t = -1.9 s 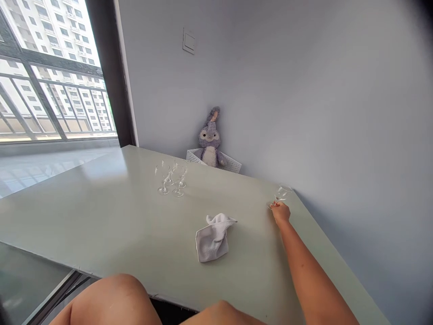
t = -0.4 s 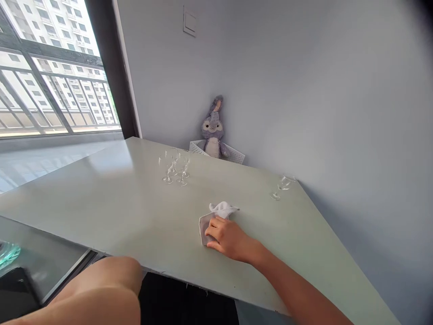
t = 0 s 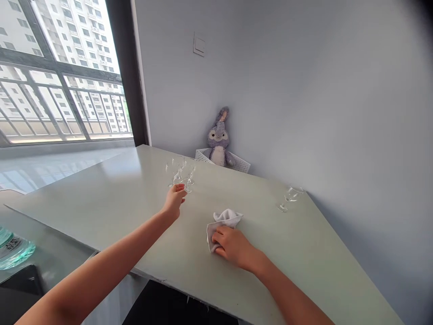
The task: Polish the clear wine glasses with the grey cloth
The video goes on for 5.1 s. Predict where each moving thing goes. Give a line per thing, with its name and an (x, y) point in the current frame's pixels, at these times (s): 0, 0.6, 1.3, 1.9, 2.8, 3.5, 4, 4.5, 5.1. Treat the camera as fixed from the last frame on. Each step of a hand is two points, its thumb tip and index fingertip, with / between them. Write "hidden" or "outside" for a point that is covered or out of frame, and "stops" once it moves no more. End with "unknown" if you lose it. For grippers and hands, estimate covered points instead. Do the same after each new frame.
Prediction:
grey cloth: (222, 227) (237, 218) (225, 233) (225, 231) (228, 229) (235, 233) (239, 232) (216, 220) (220, 224)
clear wine glass: (179, 181) (205, 182) (220, 208) (228, 211) (224, 216) (233, 219) (220, 232) (225, 222) (231, 210)
left hand: (186, 193)/(185, 186) (210, 188)/(205, 181) (220, 210)/(223, 198) (218, 209)/(225, 204) (224, 221)/(224, 215) (231, 223)/(233, 215) (220, 229)/(224, 239) unknown
right hand: (217, 252)/(215, 247) (261, 205)/(254, 207) (232, 220)/(228, 210) (235, 215)/(229, 219) (228, 226)/(226, 227) (239, 232)/(235, 236) (248, 239)/(238, 231) (220, 238)/(218, 221) (231, 218)/(221, 218)

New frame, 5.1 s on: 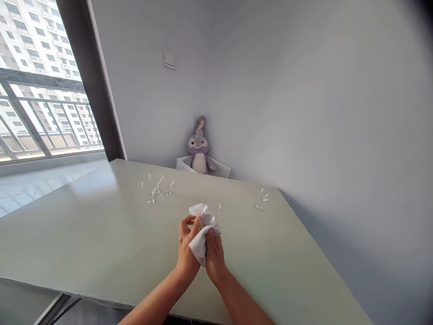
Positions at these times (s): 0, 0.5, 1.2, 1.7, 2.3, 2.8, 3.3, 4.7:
grey cloth: (202, 235) (201, 234) (208, 230) (212, 254) (212, 254) (212, 254) (212, 254) (211, 231)
clear wine glass: (208, 221) (192, 219) (193, 207) (215, 209) (249, 196) stops
clear wine glass: (170, 187) (170, 187) (170, 187) (170, 187) (170, 187) (170, 187) (170, 186) (213, 214)
left hand: (204, 231)/(204, 216) (199, 217)/(193, 208) (199, 209)/(191, 197) (218, 219)/(212, 197) (190, 213)/(192, 211) (181, 207)/(178, 201) (180, 187)/(167, 183) (206, 217)/(213, 209)
right hand: (208, 229)/(199, 230) (201, 234)/(199, 233) (209, 234)/(208, 231) (214, 215)/(214, 219) (245, 200)/(244, 200) (247, 207)/(246, 205) (208, 232)/(224, 239) (220, 217)/(214, 221)

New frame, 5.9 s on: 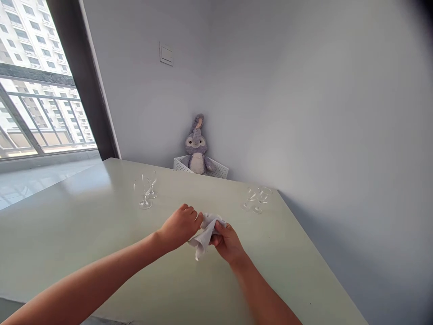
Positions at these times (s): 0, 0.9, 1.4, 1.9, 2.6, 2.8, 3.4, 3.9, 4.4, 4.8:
grey cloth: (206, 235) (222, 215) (201, 223) (221, 226) (208, 241) (209, 238) (211, 238) (194, 231) (193, 258) (193, 258)
clear wine glass: (204, 223) (196, 210) (200, 227) (216, 225) (211, 216) (204, 218) (207, 216) (181, 208) (190, 212) (233, 201)
left hand: (198, 224)/(200, 218) (193, 217)/(190, 222) (196, 233)/(193, 237) (209, 234)/(211, 219) (210, 218)/(212, 205) (211, 217)/(206, 208) (209, 217)/(210, 206) (184, 201)/(176, 199) (197, 216)/(188, 201) (199, 214)/(196, 208)
right hand: (215, 223)/(210, 231) (231, 223)/(221, 209) (200, 233)/(200, 220) (230, 212)/(216, 218) (212, 225)/(204, 230) (205, 232)/(203, 234) (210, 237)/(205, 238) (197, 244)/(189, 232) (200, 222)/(200, 220) (231, 204)/(229, 207)

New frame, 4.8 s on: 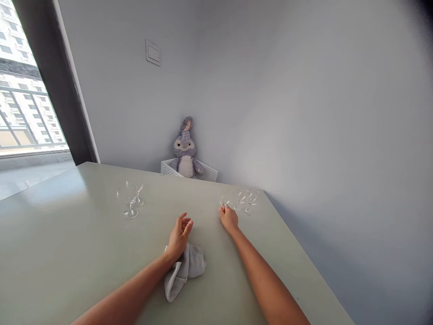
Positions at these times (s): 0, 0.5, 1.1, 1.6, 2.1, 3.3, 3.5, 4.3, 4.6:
grey cloth: (185, 271) (185, 271) (174, 269) (178, 266) (181, 253) (212, 232) (211, 228) (200, 242) (202, 241)
clear wine glass: (127, 203) (127, 203) (127, 203) (129, 203) (160, 206) (182, 216) (188, 220) (197, 228) (198, 231)
left hand: (190, 221)/(187, 215) (190, 222)/(188, 216) (133, 202)/(116, 200) (143, 201)/(122, 200) (168, 209)/(153, 201) (187, 221)/(177, 207) (191, 227)/(185, 211) (193, 234)/(203, 220) (201, 239)/(200, 225)
right hand: (222, 209)/(220, 211) (227, 206)/(226, 207) (175, 285)/(174, 264) (175, 277)/(180, 262) (171, 274)/(178, 275) (218, 221)/(220, 224) (217, 225)/(219, 223) (201, 235)/(197, 236) (204, 241)/(200, 235)

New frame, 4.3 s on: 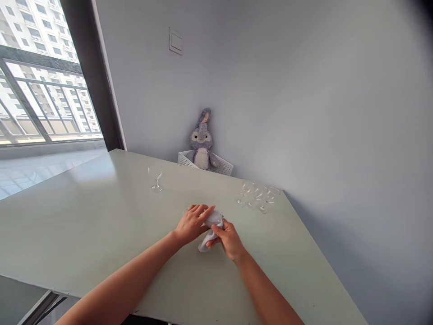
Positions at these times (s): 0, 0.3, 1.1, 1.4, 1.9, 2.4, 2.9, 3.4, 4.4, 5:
grey cloth: (212, 231) (214, 230) (224, 233) (216, 229) (221, 219) (207, 215) (224, 221) (217, 222) (206, 227) (202, 240)
clear wine glass: (210, 218) (210, 220) (218, 224) (213, 220) (209, 219) (214, 221) (219, 222) (224, 211) (201, 210) (197, 205)
left hand: (206, 222)/(216, 210) (213, 227)/(212, 215) (213, 228)/(209, 234) (210, 225)/(207, 222) (207, 223)/(197, 228) unknown
right hand: (213, 224)/(210, 225) (216, 230)/(212, 224) (225, 234)/(221, 231) (216, 234)/(213, 226) (222, 228)/(218, 223) (208, 230)/(202, 220) (233, 209)/(226, 213) (215, 219)/(210, 217) (212, 237)/(209, 231) (210, 225)/(205, 228)

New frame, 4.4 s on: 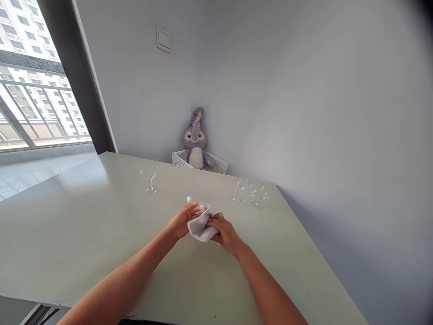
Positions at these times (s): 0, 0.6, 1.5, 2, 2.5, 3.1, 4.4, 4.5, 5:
grey cloth: (202, 226) (199, 238) (202, 252) (202, 252) (200, 249) (217, 217) (198, 235) (200, 228) (202, 239)
clear wine glass: (196, 209) (191, 204) (251, 203) (254, 201) (250, 202) stops
clear wine glass: (149, 181) (149, 181) (149, 181) (149, 181) (165, 187) (187, 195) (192, 225) (197, 218) (195, 229)
left hand: (197, 204)/(200, 208) (200, 209)/(189, 194) (207, 226)/(210, 216) (194, 210)/(193, 201) unknown
right hand: (208, 235)/(205, 230) (206, 223)/(202, 226) (247, 207)/(245, 208) (250, 208)/(253, 208) (208, 232)/(219, 242) (219, 203)/(222, 204) (201, 232)/(198, 228) (203, 224)/(200, 221) (207, 237)/(203, 232)

